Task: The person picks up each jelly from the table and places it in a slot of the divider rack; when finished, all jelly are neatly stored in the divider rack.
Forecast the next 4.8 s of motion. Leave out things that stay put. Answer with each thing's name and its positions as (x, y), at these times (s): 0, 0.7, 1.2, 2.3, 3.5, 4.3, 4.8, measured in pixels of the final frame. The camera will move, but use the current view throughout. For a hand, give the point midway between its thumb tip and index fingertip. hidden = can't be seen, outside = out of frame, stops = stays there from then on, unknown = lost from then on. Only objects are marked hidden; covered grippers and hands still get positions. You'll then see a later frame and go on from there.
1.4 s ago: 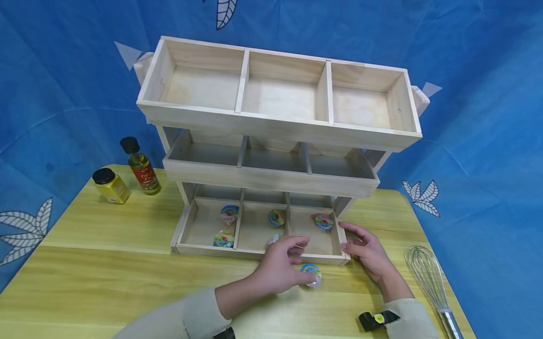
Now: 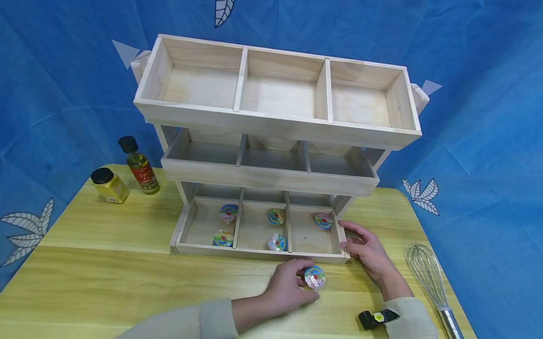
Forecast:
small jelly cup with colorful lid: (315, 277) (316, 278) (318, 280) (321, 283) (329, 241) stops
left hand: (317, 278) (319, 278) (319, 280) (323, 284) (333, 241) stops

